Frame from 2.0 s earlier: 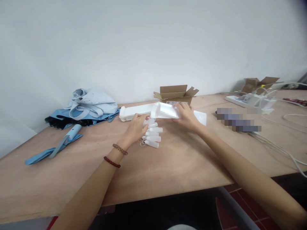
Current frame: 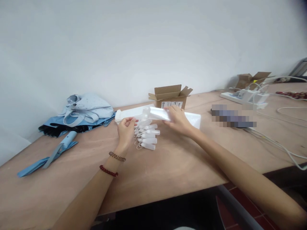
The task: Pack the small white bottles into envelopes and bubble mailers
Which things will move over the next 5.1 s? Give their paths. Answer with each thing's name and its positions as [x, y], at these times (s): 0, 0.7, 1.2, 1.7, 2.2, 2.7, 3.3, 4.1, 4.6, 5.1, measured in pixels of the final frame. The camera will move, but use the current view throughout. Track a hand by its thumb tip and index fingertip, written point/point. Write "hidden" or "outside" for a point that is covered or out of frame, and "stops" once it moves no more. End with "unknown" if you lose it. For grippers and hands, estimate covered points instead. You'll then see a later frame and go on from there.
white bubble mailer: [171, 116] [169, 117] [170, 118] [175, 115] [175, 115] [173, 115] [169, 116] [168, 118] [170, 120] [168, 121]
small white bottle: hidden hidden hidden hidden hidden [137, 124] [128, 116] [136, 117] [142, 118] hidden
left hand: [136, 118]/[135, 119] [138, 119]/[137, 120] [143, 127]/[150, 124] [153, 133]/[159, 134] [163, 139]/[160, 137] [143, 120]/[137, 114] [130, 114]/[124, 114] [133, 115]/[127, 117] [138, 118]/[138, 119] [139, 118]/[139, 118]
right hand: [165, 120]/[163, 110] [163, 122]/[161, 112] [163, 123]/[159, 114] [169, 118]/[167, 109] [169, 118]/[167, 109] [167, 119]/[165, 110] [164, 120]/[162, 112] [162, 121]/[161, 112] [162, 121]/[161, 116] [162, 119]/[163, 121]

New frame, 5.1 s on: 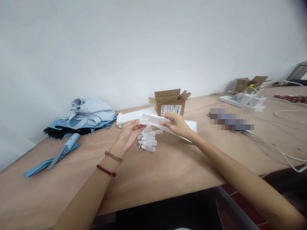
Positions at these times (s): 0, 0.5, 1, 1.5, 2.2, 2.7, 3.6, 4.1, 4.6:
white bubble mailer: [167, 124] [166, 124] [166, 128] [167, 124] [178, 110] [180, 114] [185, 114] [180, 114] [168, 121]
small white bottle: hidden hidden hidden hidden hidden [159, 120] [156, 116] [154, 113] hidden
left hand: [140, 121]/[140, 121] [139, 120]/[142, 116] [145, 124]/[146, 122] [152, 125]/[150, 123] [162, 127]/[161, 126] [159, 120]/[162, 119] [166, 122]/[161, 121] [156, 116]/[157, 115] [153, 122]/[157, 124]
right hand: [162, 122]/[162, 124] [161, 123]/[159, 124] [154, 142]/[153, 118] [160, 132]/[156, 115] [183, 116]/[179, 106] [185, 118]/[179, 109] [187, 116]/[183, 108] [183, 118]/[178, 110] [172, 124]/[164, 116]

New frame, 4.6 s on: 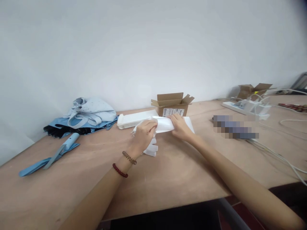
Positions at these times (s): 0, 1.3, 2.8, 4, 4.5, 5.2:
white bubble mailer: [170, 125] [157, 130] [199, 122] [187, 124] [181, 125] [181, 125]
left hand: [155, 126]/[159, 127] [160, 126]/[160, 126] [161, 131]/[164, 125] [163, 128]/[165, 127] [144, 117]/[144, 115] [139, 119]/[141, 120]
right hand: [174, 128]/[166, 120] [165, 129]/[162, 116] [163, 126]/[163, 129] [167, 131]/[166, 121] [164, 130]/[166, 120] [163, 130]/[166, 120]

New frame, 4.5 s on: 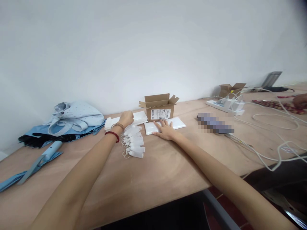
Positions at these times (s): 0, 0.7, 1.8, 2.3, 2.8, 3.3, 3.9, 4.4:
white bubble mailer: [128, 119] [127, 118] [126, 117] [114, 117] [114, 117] [131, 122] [149, 127] [150, 136]
left hand: [132, 120]/[133, 118] [127, 122]/[129, 123] [121, 118]/[122, 120] [109, 123]/[111, 119] [113, 128]/[117, 119] unknown
right hand: [152, 131]/[154, 122] [151, 132]/[154, 122] [152, 132]/[154, 122] [154, 137]/[141, 126] unknown

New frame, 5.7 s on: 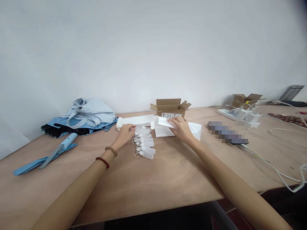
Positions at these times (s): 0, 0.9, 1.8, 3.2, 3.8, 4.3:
left hand: [133, 128]/[136, 127] [137, 122]/[138, 125] [136, 133]/[138, 135] [139, 136]/[137, 140] [134, 125]/[134, 129] [137, 125]/[137, 128]

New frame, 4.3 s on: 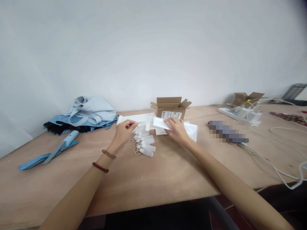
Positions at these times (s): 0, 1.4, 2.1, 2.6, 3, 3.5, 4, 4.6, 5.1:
white bubble mailer: [173, 126] [173, 126] [173, 125] [166, 131] [166, 132] [168, 130] [180, 131] [185, 141] [184, 140]
left hand: [137, 124]/[138, 126] [140, 131]/[141, 132] [138, 135]/[136, 137] [144, 131]/[145, 131] [148, 131]/[151, 129] [142, 125]/[143, 120] [156, 131]/[156, 135] [166, 151]/[169, 148] [169, 154]/[170, 147]
right hand: [167, 128]/[163, 122] [167, 128]/[164, 122] [168, 128]/[165, 122] [161, 134]/[155, 128] [158, 135]/[153, 126] [165, 132]/[155, 125] [164, 125]/[162, 122] [165, 132]/[167, 135] [163, 133]/[165, 134]

